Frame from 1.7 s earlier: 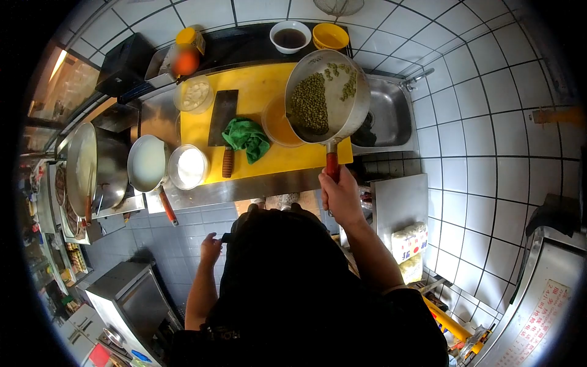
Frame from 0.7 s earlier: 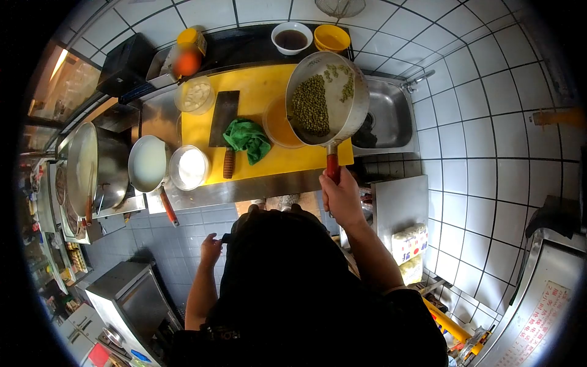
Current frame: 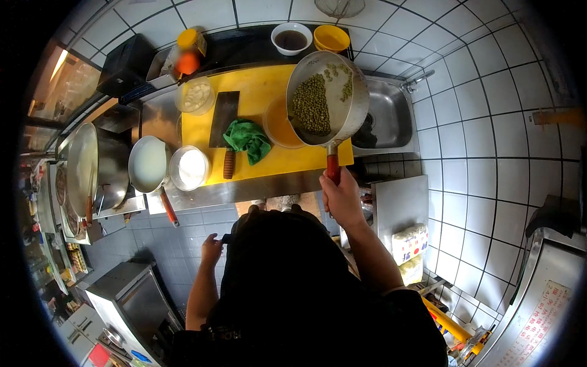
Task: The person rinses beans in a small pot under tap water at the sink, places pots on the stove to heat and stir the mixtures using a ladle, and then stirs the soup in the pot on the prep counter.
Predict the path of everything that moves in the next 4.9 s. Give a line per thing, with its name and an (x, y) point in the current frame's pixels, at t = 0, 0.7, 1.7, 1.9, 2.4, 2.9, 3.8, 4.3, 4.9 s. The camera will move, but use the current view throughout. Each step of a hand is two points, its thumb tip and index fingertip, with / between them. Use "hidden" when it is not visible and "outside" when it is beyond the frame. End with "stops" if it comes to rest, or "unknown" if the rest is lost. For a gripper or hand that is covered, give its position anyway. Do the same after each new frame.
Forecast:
small red-handled pot of green beans: (327, 98) (328, 98) (329, 97) (329, 96) (329, 97) (329, 96) (325, 97) (340, 106) (392, 108)
left hand: (221, 240)/(217, 234) (221, 241)/(217, 234) (220, 240)/(217, 234) (220, 240)/(216, 234) (220, 240)/(216, 234) (221, 240)/(216, 233) (218, 242)/(214, 236) (208, 240)/(207, 234) (235, 242)/(233, 237)
right hand: (323, 177)/(327, 179) (325, 177)/(328, 180) (326, 178)/(329, 179) (325, 177)/(329, 178) (325, 176)/(330, 177) (325, 175)/(330, 176) (318, 176)/(323, 176) (330, 174)/(330, 178) (386, 124)/(384, 125)

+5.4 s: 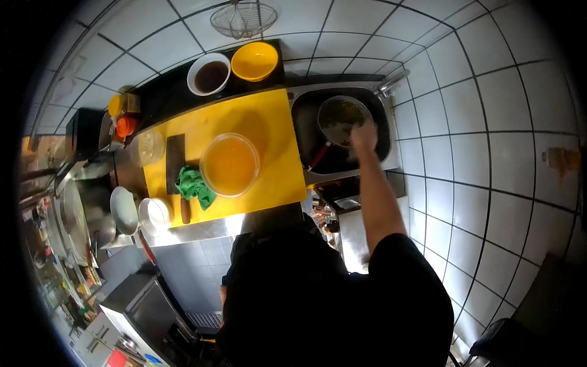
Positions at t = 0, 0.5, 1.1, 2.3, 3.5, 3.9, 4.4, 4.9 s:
clear plastic bowl of orange broth: (229, 165) (229, 165) (229, 165) (234, 159) (220, 126) stops
left hand: (232, 280)/(229, 275) (232, 285)/(227, 279) (205, 243)/(203, 236) (218, 192)/(219, 192) (206, 151)/(207, 149) (207, 173)/(211, 169) (219, 252)/(215, 247) (225, 283)/(225, 282)
right hand: (357, 124)/(368, 120) (383, 107)/(387, 96) (328, 143)/(329, 144) (255, 167)/(257, 165) (244, 132)/(248, 121) (322, 149)/(327, 139) (383, 111)/(389, 96) (355, 112)/(352, 113)

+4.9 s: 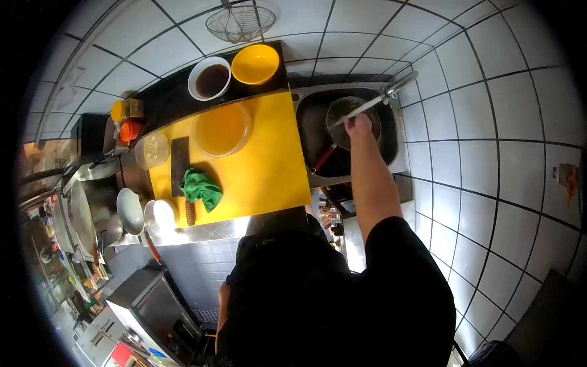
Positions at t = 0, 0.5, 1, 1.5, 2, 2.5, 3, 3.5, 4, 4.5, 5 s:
right hand: (362, 114)/(358, 115) (363, 105)/(358, 101) (364, 103)/(357, 101) (367, 102)/(361, 98) (368, 100)/(362, 97) (366, 102)/(359, 101) (351, 126)/(356, 134) (376, 137)/(382, 140) (374, 131)/(376, 140) (380, 123)/(388, 106) (380, 112)/(386, 96)

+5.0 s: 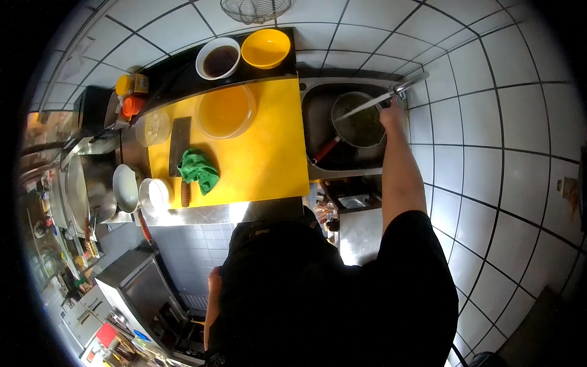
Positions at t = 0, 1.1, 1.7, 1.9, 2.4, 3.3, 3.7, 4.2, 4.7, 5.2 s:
small red-handled pot of green beans: (358, 119) (358, 119) (358, 119) (358, 119) (358, 119) (368, 125) (369, 135) (381, 185) (371, 271) (357, 279)
left hand: (224, 271)/(223, 266) (224, 269)/(223, 265) (224, 269)/(223, 265) (225, 269)/(224, 265) (225, 269)/(225, 264) (227, 266)/(228, 262) (230, 273)/(230, 267) (217, 259)/(217, 255) (197, 256)/(195, 253) (193, 265)/(191, 261)
right hand: (387, 111)/(394, 95) (388, 112)/(394, 96) (398, 101)/(400, 96) (415, 97)/(415, 93) (344, 141)/(341, 141) (346, 152)/(348, 156) (347, 167)/(350, 171) (352, 208)/(355, 212) (346, 261)/(347, 263) (350, 272)/(353, 273)

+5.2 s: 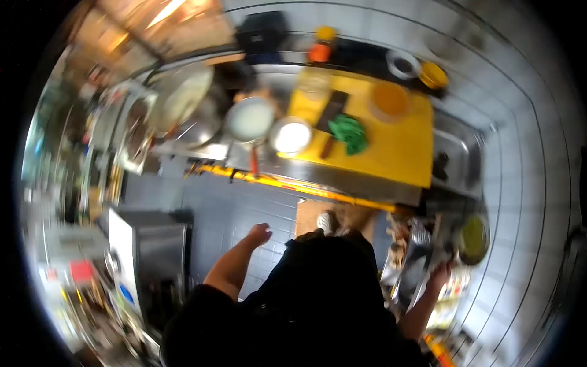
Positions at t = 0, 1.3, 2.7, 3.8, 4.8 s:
small red-handled pot of green beans: (471, 240) (314, 240) (109, 174) (113, 146) (113, 143)
left hand: (270, 232)/(267, 229) (244, 307)/(243, 305) (165, 262)/(167, 263) (118, 213)/(119, 211) (138, 144)/(141, 135)
right hand: (444, 261)/(446, 261) (322, 297)/(326, 294) (126, 187)/(127, 185) (121, 160)/(122, 159) (166, 174)/(168, 174)

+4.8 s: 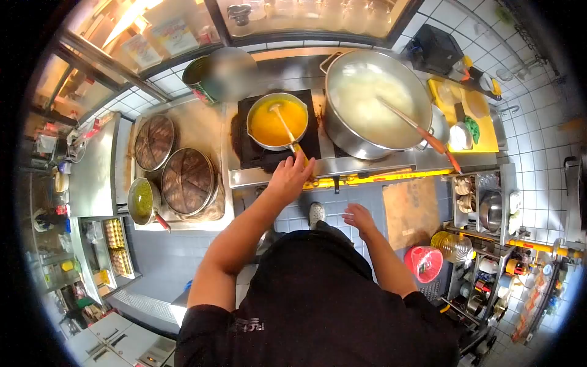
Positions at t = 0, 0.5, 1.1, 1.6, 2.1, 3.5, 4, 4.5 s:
yellow-handled ladle: (291, 137) (269, 146) (298, 150) (271, 131) (264, 152) (239, 144) (242, 139) (256, 140)
left hand: (302, 176)/(307, 160) (288, 177)/(286, 173) (307, 190)/(310, 176) (268, 166)/(272, 158) (272, 187)/(272, 181) (229, 143)/(233, 141) (232, 140)/(236, 138) (242, 141)/(245, 139)
right hand: (351, 207)/(347, 206) (333, 190)/(330, 185) (306, 166)/(303, 170) (305, 167)/(301, 172) (303, 168)/(299, 172) (326, 183)/(328, 178) (375, 224)/(377, 223) (385, 241)/(384, 243)

